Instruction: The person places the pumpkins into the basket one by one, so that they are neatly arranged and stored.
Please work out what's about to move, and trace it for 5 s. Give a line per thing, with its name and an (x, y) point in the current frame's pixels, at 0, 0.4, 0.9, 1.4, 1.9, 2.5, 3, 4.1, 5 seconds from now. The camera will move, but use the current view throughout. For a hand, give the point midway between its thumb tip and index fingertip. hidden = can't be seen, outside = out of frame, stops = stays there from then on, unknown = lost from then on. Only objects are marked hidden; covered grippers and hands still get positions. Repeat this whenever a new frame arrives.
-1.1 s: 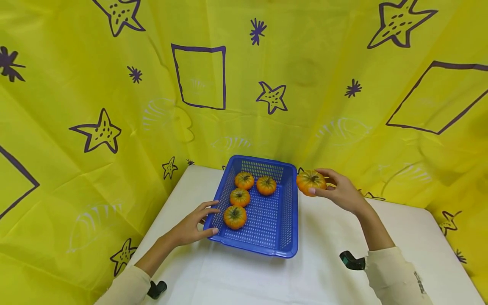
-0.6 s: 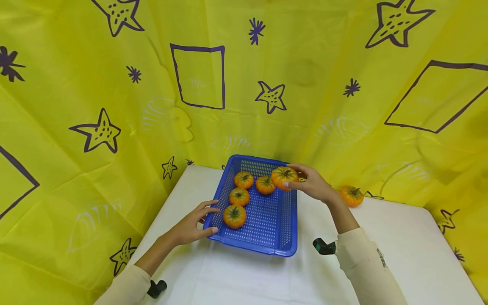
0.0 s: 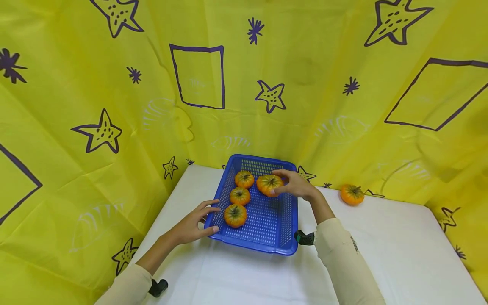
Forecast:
small orange pumpkin: (269, 185) (267, 188) (266, 195) (265, 199) stops
right hand: (275, 182) (271, 187) (269, 192) (269, 197) (268, 199) (269, 200) (268, 202) (267, 201) (284, 179)

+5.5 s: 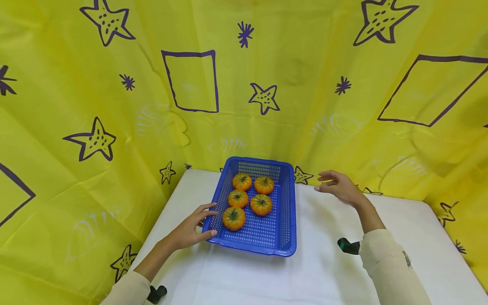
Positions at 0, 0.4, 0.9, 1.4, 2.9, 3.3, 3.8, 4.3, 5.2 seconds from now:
small orange pumpkin: (349, 193) (349, 193) (349, 193) (350, 194) (349, 195) (348, 193) (340, 188) (334, 182) (308, 172)
right hand: (321, 182) (347, 189) (361, 188) (360, 196) (358, 198) (357, 195) (347, 189) (341, 182) (316, 171)

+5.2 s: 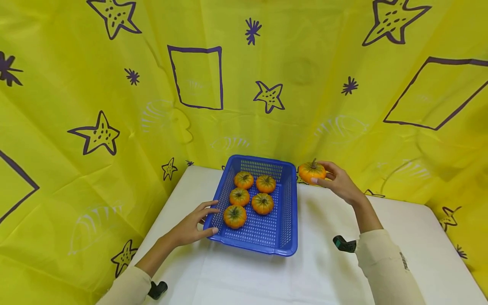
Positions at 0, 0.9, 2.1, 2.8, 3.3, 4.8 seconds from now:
small orange pumpkin: (262, 203) (262, 203) (262, 203) (262, 203) (259, 209) (258, 220)
small orange pumpkin: (312, 173) (284, 170) (266, 185) (264, 190) (264, 190) (265, 197)
right hand: (319, 172) (290, 170) (271, 184) (267, 189) (268, 189) (270, 195)

